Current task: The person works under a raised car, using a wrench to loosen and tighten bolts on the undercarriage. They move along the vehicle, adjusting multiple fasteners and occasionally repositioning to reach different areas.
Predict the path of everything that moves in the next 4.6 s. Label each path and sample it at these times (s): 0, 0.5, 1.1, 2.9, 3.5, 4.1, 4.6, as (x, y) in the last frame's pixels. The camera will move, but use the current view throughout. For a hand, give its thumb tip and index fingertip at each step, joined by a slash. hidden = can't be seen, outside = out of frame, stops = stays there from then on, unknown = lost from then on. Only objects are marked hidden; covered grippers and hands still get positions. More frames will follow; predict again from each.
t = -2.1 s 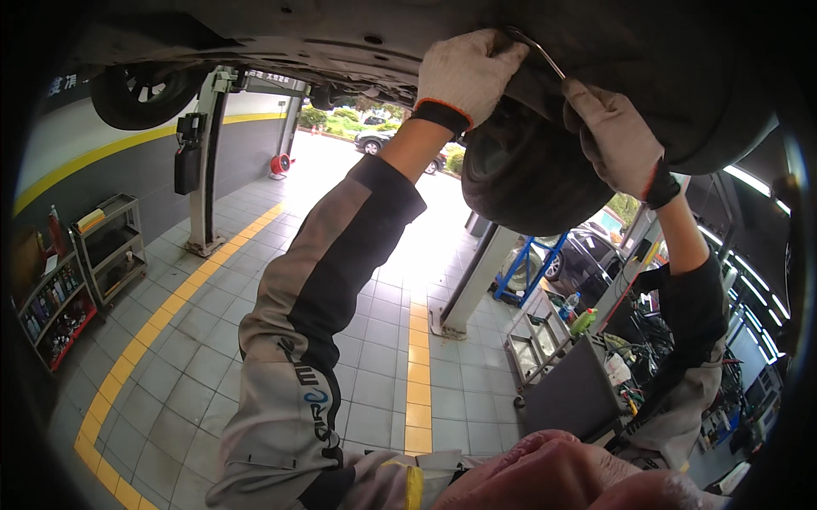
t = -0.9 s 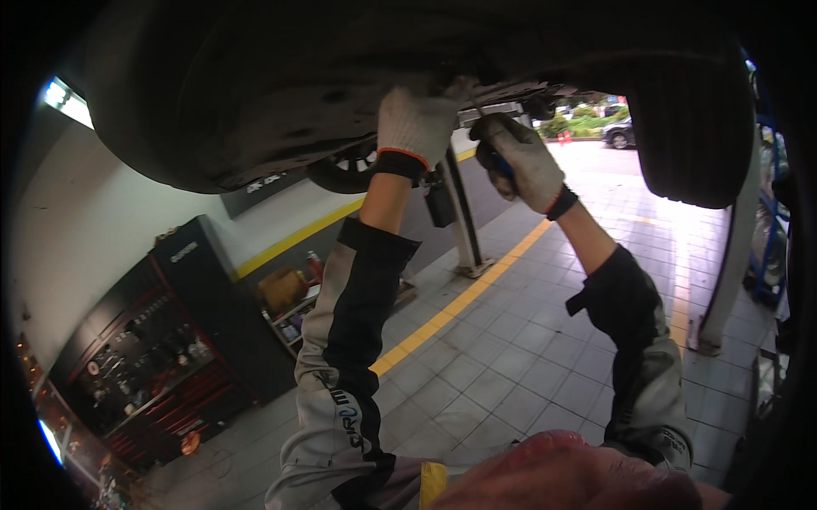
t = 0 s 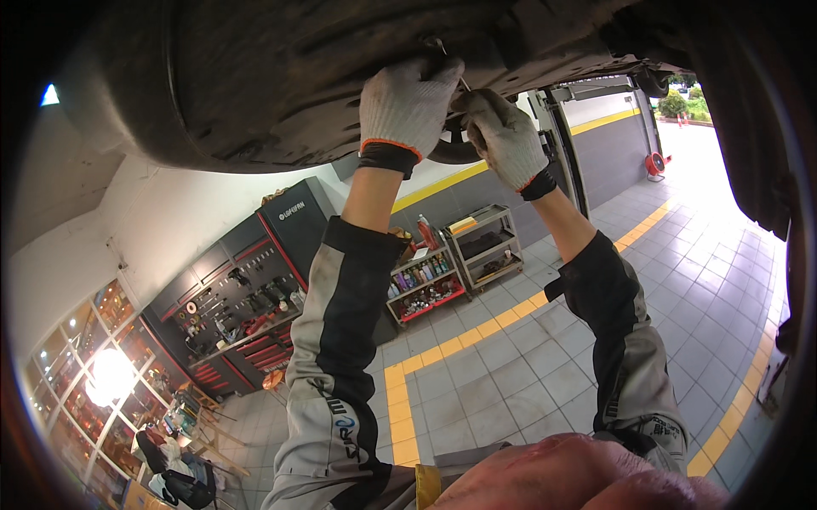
metal clip pry tool with blue handle: (467, 91) (466, 81) (458, 78) hidden hidden (543, 428) (578, 383)
left hand: (460, 68)/(446, 82) (435, 84)/(448, 67) (415, 63)/(386, 81) (415, 191)/(411, 191) (439, 222)/(450, 232) (550, 380)/(552, 389) (572, 355)/(574, 360)
right hand: (467, 119)/(457, 111) (468, 103)/(457, 101) (457, 94)/(448, 110) (431, 32)/(474, 42) (474, 191)/(495, 210) (551, 381)/(539, 401) (579, 390)/(573, 389)

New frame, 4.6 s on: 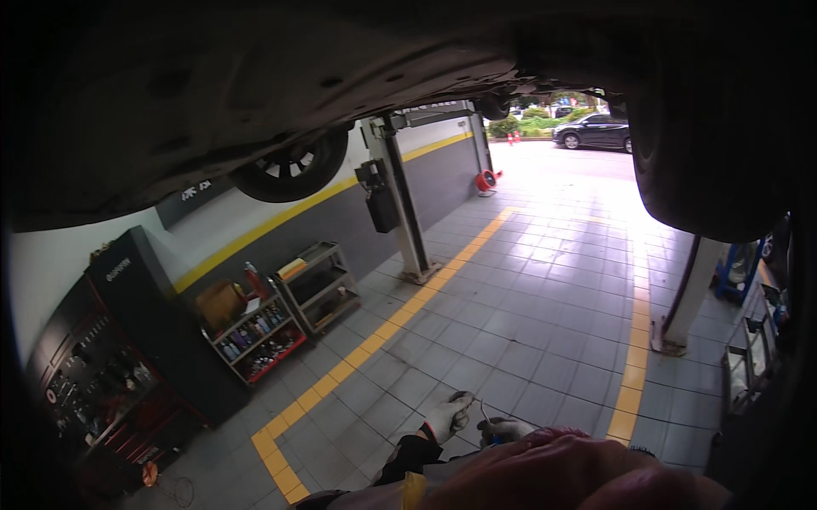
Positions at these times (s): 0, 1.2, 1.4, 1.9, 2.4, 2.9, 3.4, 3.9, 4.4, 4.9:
metal clip pry tool with blue handle: (485, 422) (491, 83) (499, 79) (491, 75) (494, 71) (483, 69) (497, 62) (477, 50) (480, 73) (488, 65)
left hand: (466, 397)/(469, 400) (382, 374)/(393, 373) (377, 370)/(390, 370) (374, 362)/(381, 373) (388, 351)/(390, 366) (382, 337)/(388, 351) (376, 300)/(382, 315) (357, 258)/(367, 275) (338, 211)/(347, 232) (337, 196)/(343, 222)
right hand: (489, 429)/(481, 429) (514, 108)/(501, 87) (515, 108)/(508, 83) (516, 96)/(505, 79) (498, 91)/(500, 59) (498, 94)/(497, 80) (507, 88)/(502, 60) (501, 90)/(490, 66) (488, 96)/(479, 81) (522, 103)/(502, 74)

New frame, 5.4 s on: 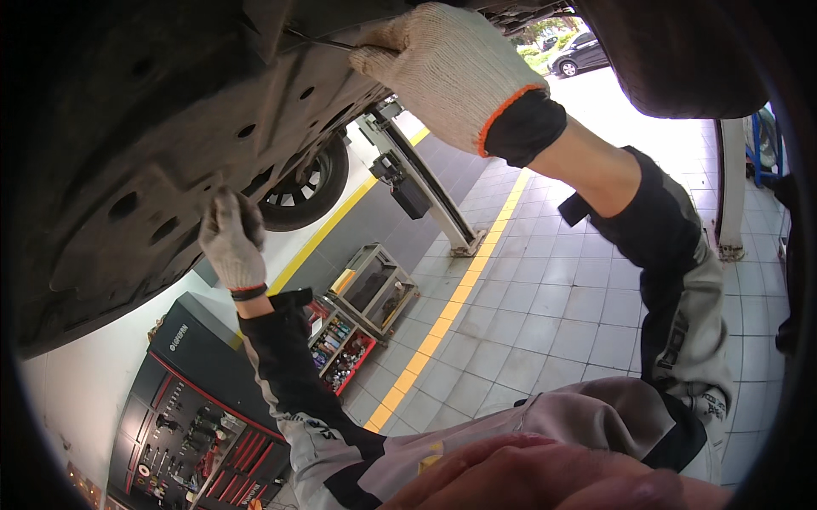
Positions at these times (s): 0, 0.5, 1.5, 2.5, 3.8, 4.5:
metal clip pry tool with blue handle: (346, 47) (349, 68) (333, 62) (435, 126) (447, 25) outside
left hand: (222, 190)/(243, 206) (195, 160)/(211, 188) (218, 151)/(231, 180) (300, 111)/(319, 112) (186, 225)/(164, 226) (136, 238)/(138, 236)
right hand: (356, 62)/(336, 31) (371, 103)/(356, 78) (318, 71)/(351, 60) (442, 139)/(437, 108) (461, 41)/(451, 24) (408, 18)/(381, 8)

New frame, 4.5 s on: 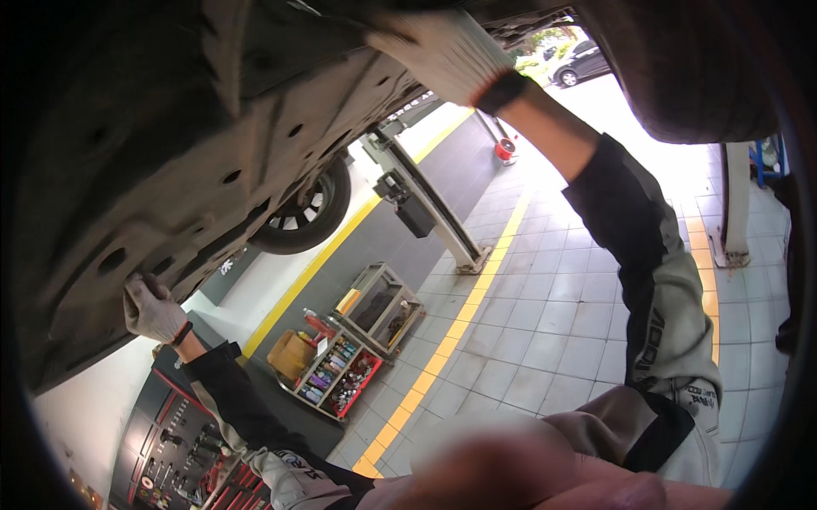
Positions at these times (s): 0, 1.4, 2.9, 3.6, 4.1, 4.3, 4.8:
metal clip pry tool with blue handle: (355, 23) (429, 43) (408, 60) (409, 52) (425, 64) (420, 68) (410, 76)
left hand: (134, 273)/(136, 270) (106, 281)/(111, 281) (103, 271)/(122, 280) (108, 266)/(125, 273) (111, 261)/(129, 269) (108, 262)/(126, 269) (116, 257)/(130, 260)
right hand: (398, 42)/(369, 31) (464, 69)/(431, 47) (420, 74)/(412, 64) (416, 60)/(408, 52) (438, 83)/(421, 53) (444, 78)/(420, 59) (416, 98)/(406, 65)

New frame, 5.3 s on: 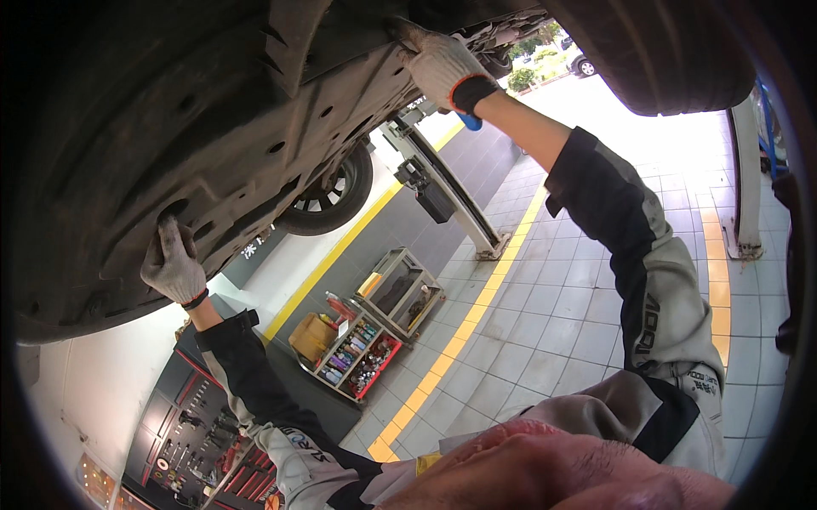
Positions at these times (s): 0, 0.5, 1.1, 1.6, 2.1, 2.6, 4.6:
metal clip pry tool with blue handle: (447, 94) (420, 90) (410, 61) (469, 290) (457, 406) (451, 421) (343, 328)
left hand: (162, 217)/(180, 227) (163, 216)/(176, 221) (173, 215)/(179, 214) (396, 248)/(406, 259) (415, 399)/(425, 402) (388, 452)/(400, 451) (328, 346)/(329, 345)
right hand: (403, 50)/(389, 27) (392, 56)/(396, 24) (399, 64)/(419, 29) (449, 274)/(445, 239) (436, 410)/(422, 392) (438, 426)/(442, 421) (337, 331)/(341, 332)

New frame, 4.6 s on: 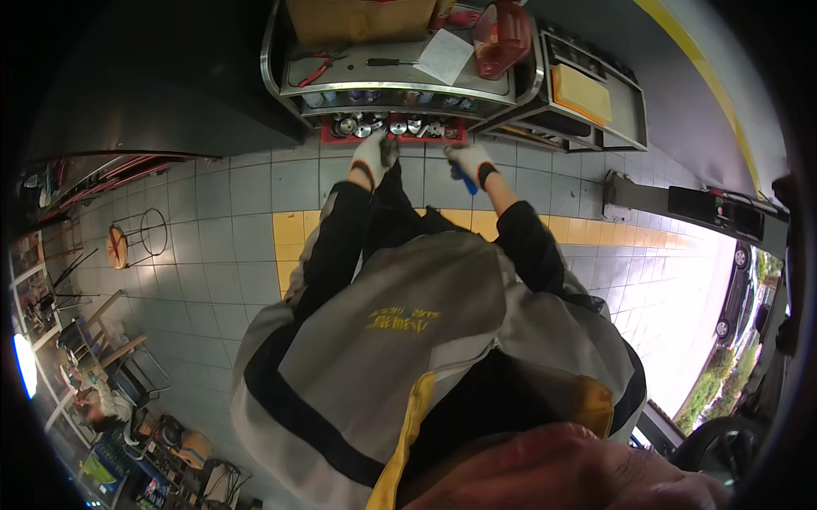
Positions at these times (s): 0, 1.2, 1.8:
metal clip pry tool with blue handle: (462, 172) (413, 69) (427, 61)
left hand: (381, 132)/(386, 139) (348, 81)/(362, 84) (362, 87)/(369, 87)
right hand: (443, 149)/(447, 157) (412, 70)/(417, 66) (427, 58)/(430, 52)

